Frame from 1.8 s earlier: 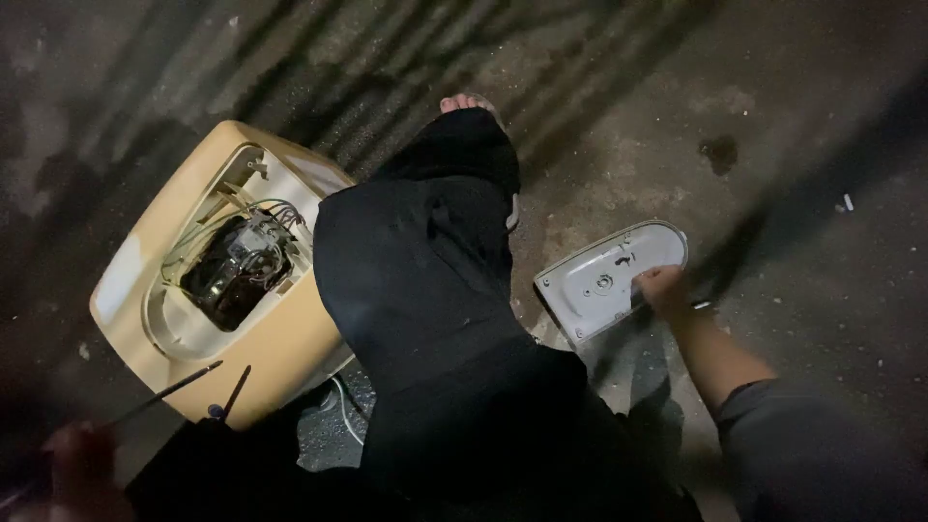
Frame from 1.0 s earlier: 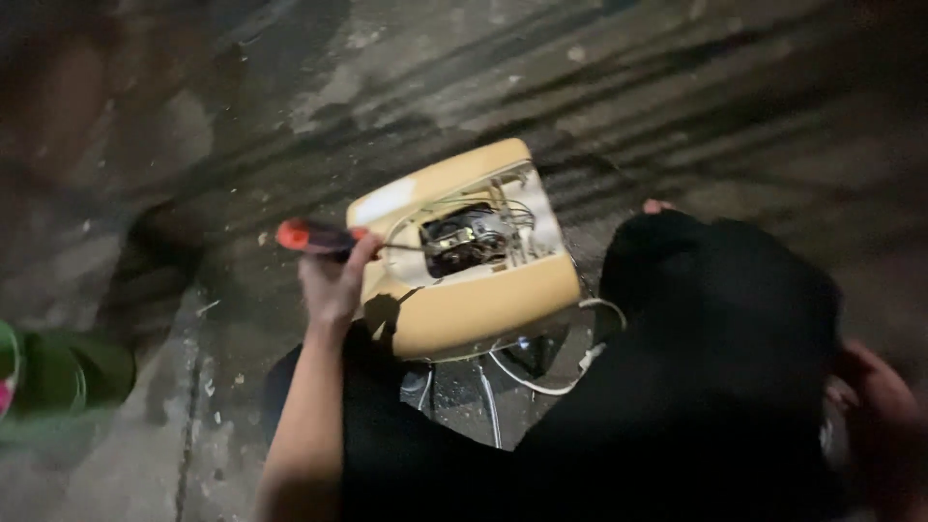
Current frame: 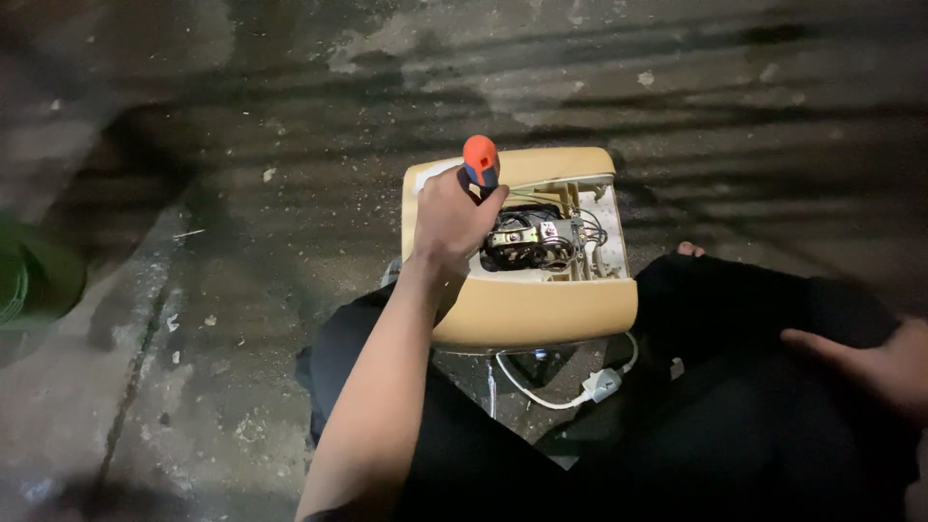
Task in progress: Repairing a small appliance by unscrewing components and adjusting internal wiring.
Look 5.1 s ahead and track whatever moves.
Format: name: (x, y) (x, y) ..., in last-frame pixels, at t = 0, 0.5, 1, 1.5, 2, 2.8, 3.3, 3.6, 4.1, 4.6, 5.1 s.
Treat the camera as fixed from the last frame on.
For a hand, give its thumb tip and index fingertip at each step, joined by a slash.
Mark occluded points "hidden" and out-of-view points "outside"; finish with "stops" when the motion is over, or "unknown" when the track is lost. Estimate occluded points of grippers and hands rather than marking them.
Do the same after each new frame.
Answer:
orange and blue screwdriver: (483, 168) (563, 202) (599, 212) (606, 196) (605, 200) (599, 187) (612, 192) (612, 193) (607, 199) (601, 193) (593, 197)
left hand: (498, 192)/(484, 198) (579, 226)/(565, 224) (584, 230)/(588, 222) (585, 213)/(587, 206) (590, 230)/(597, 207) (601, 226)/(589, 210) (602, 225)/(586, 217) (604, 225)/(593, 206) (592, 223)/(584, 215) (588, 224)/(579, 204) (599, 222)/(582, 208)
right hand: (796, 339)/(857, 352) (797, 323)/(871, 360) (820, 324)/(886, 367) (599, 207)/(627, 174) (608, 209)/(605, 168) (602, 199)/(614, 166) (606, 199)/(609, 162) (603, 201)/(618, 149) (603, 213)/(593, 151) (593, 218)/(603, 140) (595, 217)/(599, 150)

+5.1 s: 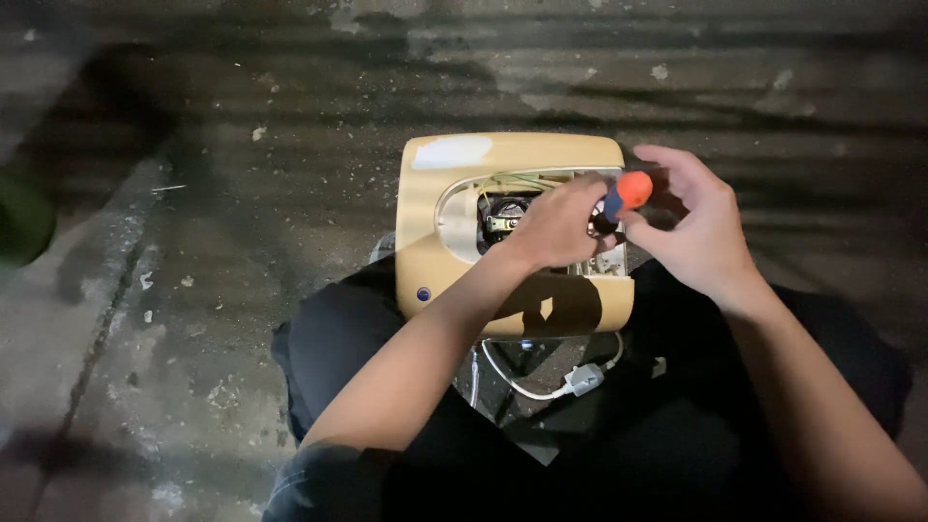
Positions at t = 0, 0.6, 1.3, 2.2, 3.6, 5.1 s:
orange and blue screwdriver: (621, 202) (626, 206) (624, 201) (638, 199) (619, 188) (563, 169)
left hand: (622, 228)/(605, 212) (596, 225)/(597, 217) (609, 219)/(602, 215) (614, 224)/(597, 221) (616, 213)/(599, 201) (586, 180)/(559, 181)
right hand: (622, 223)/(635, 154) (613, 228)/(633, 150) (617, 223)/(634, 149) (625, 223)/(639, 141) (622, 234)/(644, 163) (577, 265)/(582, 250)

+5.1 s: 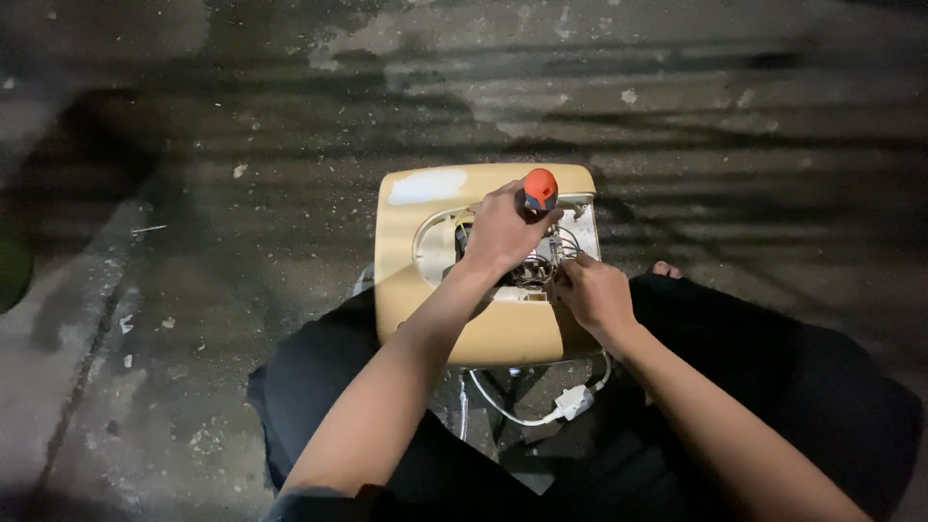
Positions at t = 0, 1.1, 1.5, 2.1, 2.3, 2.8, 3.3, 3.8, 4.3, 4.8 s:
orange and blue screwdriver: (538, 199) (537, 160) (539, 166) (560, 184) (558, 178) (586, 166) (574, 176) (576, 182) stops
left hand: (560, 208)/(535, 210) (543, 189)/(546, 178) (547, 195)/(549, 184) (573, 205)/(556, 176) (571, 205)/(554, 168) (573, 209)/(565, 181) (563, 198)/(561, 181) (568, 199)/(563, 177) (564, 204)/(573, 164) (561, 201)/(566, 175)
right hand: (560, 288)/(564, 273) (643, 502)/(640, 510) (643, 505)/(646, 502) (897, 387)/(893, 386) (707, 218)/(739, 181) (577, 173)/(602, 146) (569, 188)/(572, 145) (573, 200)/(579, 140) (564, 208)/(586, 143) (566, 198)/(583, 145)

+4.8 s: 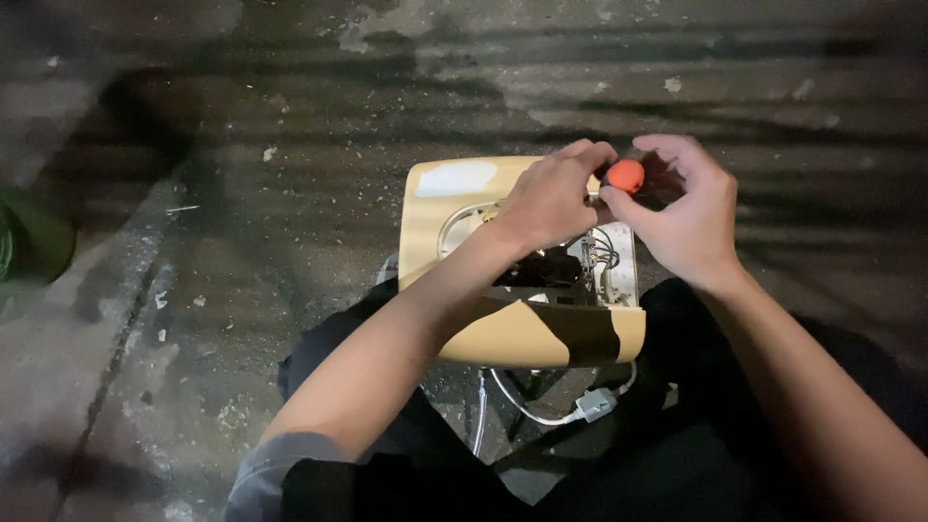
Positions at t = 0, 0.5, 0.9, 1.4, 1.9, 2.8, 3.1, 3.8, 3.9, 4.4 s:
left hand: (609, 199)/(615, 172) (603, 197)/(626, 151) (604, 203)/(628, 158) (611, 211)/(618, 178) (596, 204)/(617, 164) (600, 203)/(604, 197) (603, 205)/(601, 205) (595, 215)/(600, 208) (587, 209)/(599, 205) (598, 206)/(604, 188)
right hand: (614, 196)/(637, 141) (626, 194)/(639, 129) (625, 199)/(635, 128) (626, 199)/(648, 111) (606, 204)/(643, 119) (607, 193)/(623, 141) (613, 210)/(613, 147) (618, 206)/(617, 153) (613, 202)/(619, 144) (604, 198)/(626, 137)

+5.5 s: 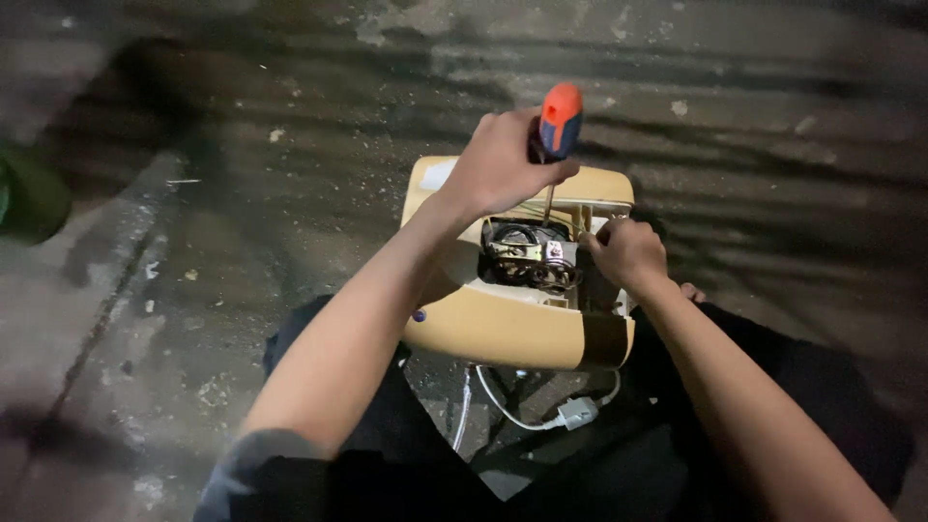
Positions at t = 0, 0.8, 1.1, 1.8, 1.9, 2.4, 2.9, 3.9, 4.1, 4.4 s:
orange and blue screwdriver: (557, 142) (459, 210) (461, 212) (396, 211) (396, 211) (383, 204) (478, 232) (597, 192) (602, 183) (600, 172)
left hand: (573, 170)/(551, 162) (481, 236)/(451, 229) (478, 243)/(453, 229) (416, 224)/(387, 215) (414, 225)/(392, 208) (407, 216)/(382, 198) (491, 243)/(471, 237) (605, 204)/(581, 203) (606, 204)/(582, 188) (599, 194)/(588, 168)
right hand: (590, 239)/(601, 247) (597, 222)/(606, 219) (631, 216)/(631, 208) outside (647, 521)/outside (655, 505)/(658, 511) (909, 435)/(919, 424) (645, 273)/(639, 271) (646, 235)/(638, 210) (624, 181)/(651, 118)

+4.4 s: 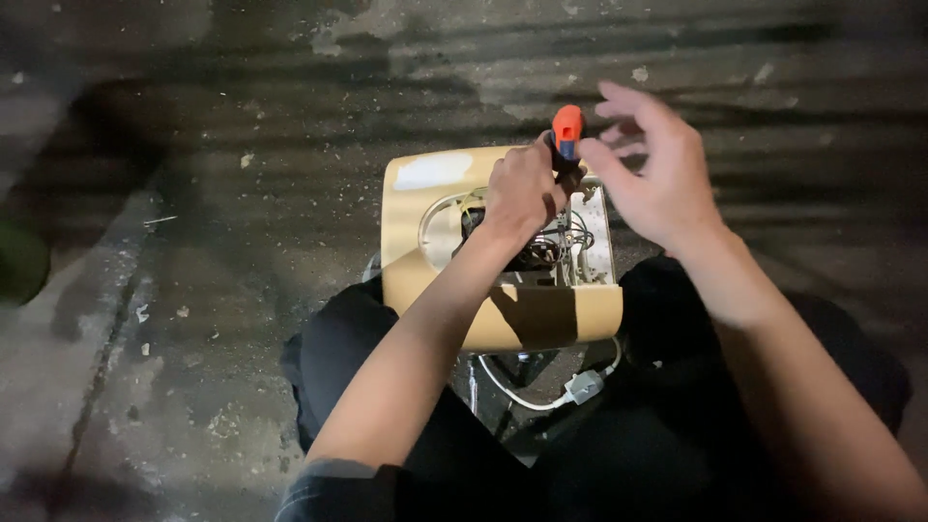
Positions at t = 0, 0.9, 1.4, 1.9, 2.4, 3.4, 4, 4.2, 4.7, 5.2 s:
orange and blue screwdriver: (567, 151) (572, 153) (574, 152) (578, 153) (577, 152) (603, 167) (588, 176) (597, 167) (603, 175) (591, 168)
left hand: (569, 172)/(555, 148) (574, 181)/(560, 151) (572, 182)/(563, 154) (574, 184)/(565, 145) (580, 180)/(569, 151) (580, 198)/(584, 177) (580, 204)/(580, 173) (573, 205)/(585, 167) (597, 210)/(585, 169) (584, 209)/(585, 161)
right hand: (588, 155)/(604, 92) (574, 160)/(571, 117) (576, 159)/(573, 117) (578, 160)/(579, 117) (579, 155)/(579, 116) (604, 169)/(619, 104) (584, 179)/(594, 132) (597, 179)/(595, 115) (589, 175)/(607, 109) (590, 185)/(607, 99)

